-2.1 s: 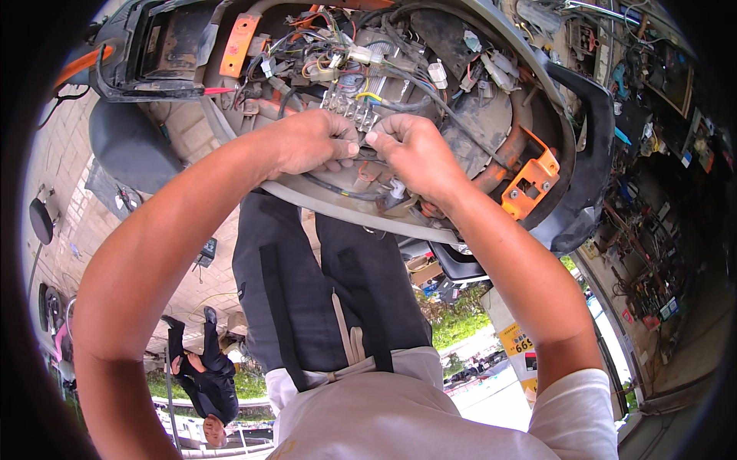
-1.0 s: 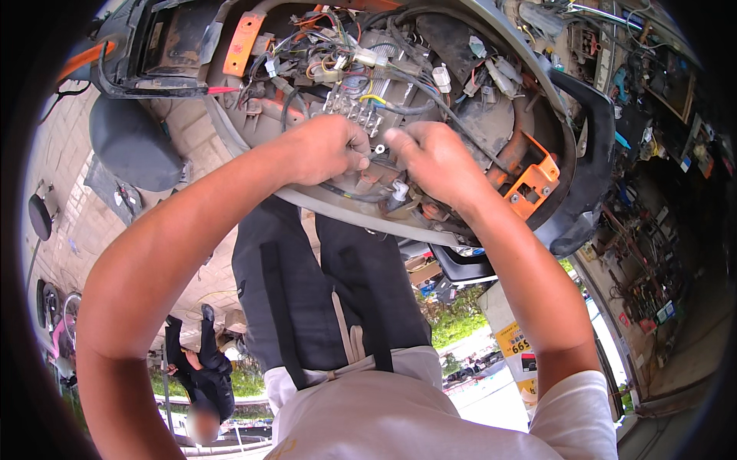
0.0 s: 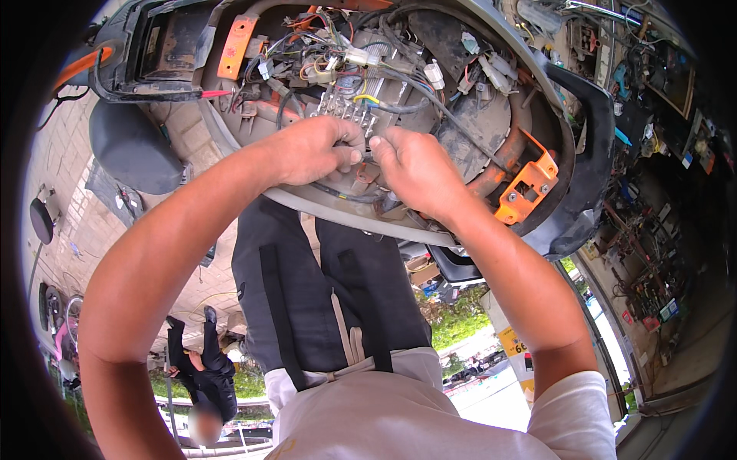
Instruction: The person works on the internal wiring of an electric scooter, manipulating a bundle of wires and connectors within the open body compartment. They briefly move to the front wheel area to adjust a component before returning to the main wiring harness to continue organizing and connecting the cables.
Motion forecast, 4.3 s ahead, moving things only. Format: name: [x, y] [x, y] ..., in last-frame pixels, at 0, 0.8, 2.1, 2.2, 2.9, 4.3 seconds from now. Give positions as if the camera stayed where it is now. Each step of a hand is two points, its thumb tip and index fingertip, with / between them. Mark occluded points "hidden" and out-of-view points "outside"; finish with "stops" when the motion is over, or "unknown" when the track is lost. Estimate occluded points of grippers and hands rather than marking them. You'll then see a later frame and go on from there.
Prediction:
left hand: [358, 156]/[356, 161] [357, 148]/[355, 156] [359, 133]/[357, 142] stops
right hand: [375, 143]/[389, 154] [373, 140]/[375, 151] [369, 109]/[374, 114] stops

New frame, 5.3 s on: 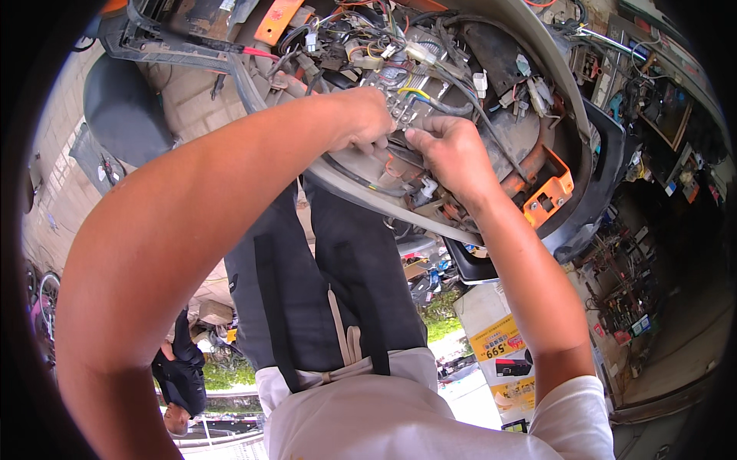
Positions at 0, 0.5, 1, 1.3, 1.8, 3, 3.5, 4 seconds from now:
black cable with yellow, green and blue ring-terminal leads: [394, 145] [387, 143] [384, 143] [383, 144] stops
left hand: [395, 128]/[388, 137] [387, 133]/[375, 133] [389, 132]/[382, 136] [390, 131]/[379, 137] [392, 131]/[379, 136] [375, 122]/[376, 123] [383, 130]/[375, 131] [378, 126]/[377, 129]
right hand: [411, 134]/[411, 138] [406, 120]/[399, 128] [409, 115]/[403, 136] [402, 123]/[402, 131] [406, 124]/[402, 130] [397, 122]/[402, 135] [397, 121]/[401, 136] [396, 123]/[403, 142]

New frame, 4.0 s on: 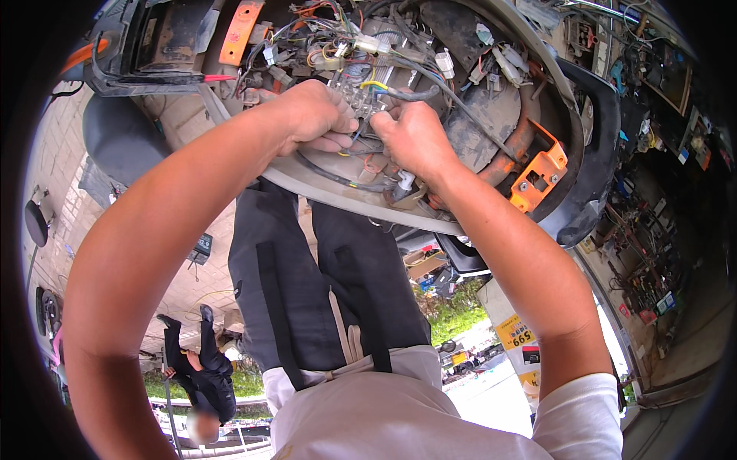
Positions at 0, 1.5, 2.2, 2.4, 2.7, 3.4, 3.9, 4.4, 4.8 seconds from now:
black cable with yellow, green and blue ring-terminal leads: [358, 140] [354, 141] [341, 143] [341, 142] [339, 141] [343, 143] [346, 141] stops
left hand: [356, 125]/[356, 127] [364, 123]/[348, 129] [326, 124]/[328, 128] [331, 125]/[332, 134] [331, 123]/[328, 133] [341, 117]/[339, 126] [348, 119]/[334, 124] [354, 114]/[345, 121] [352, 114]/[349, 119]

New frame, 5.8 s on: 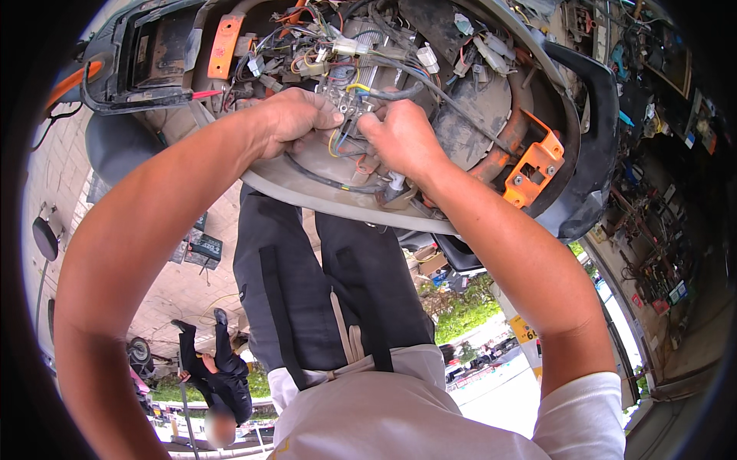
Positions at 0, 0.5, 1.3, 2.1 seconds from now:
left hand: [343, 118]/[338, 128] [341, 117]/[334, 129] [352, 135]/[328, 131] [356, 131]/[349, 132]
right hand: [366, 120]/[375, 140] [363, 123]/[373, 142] [367, 124]/[378, 134] [370, 127]/[376, 124]

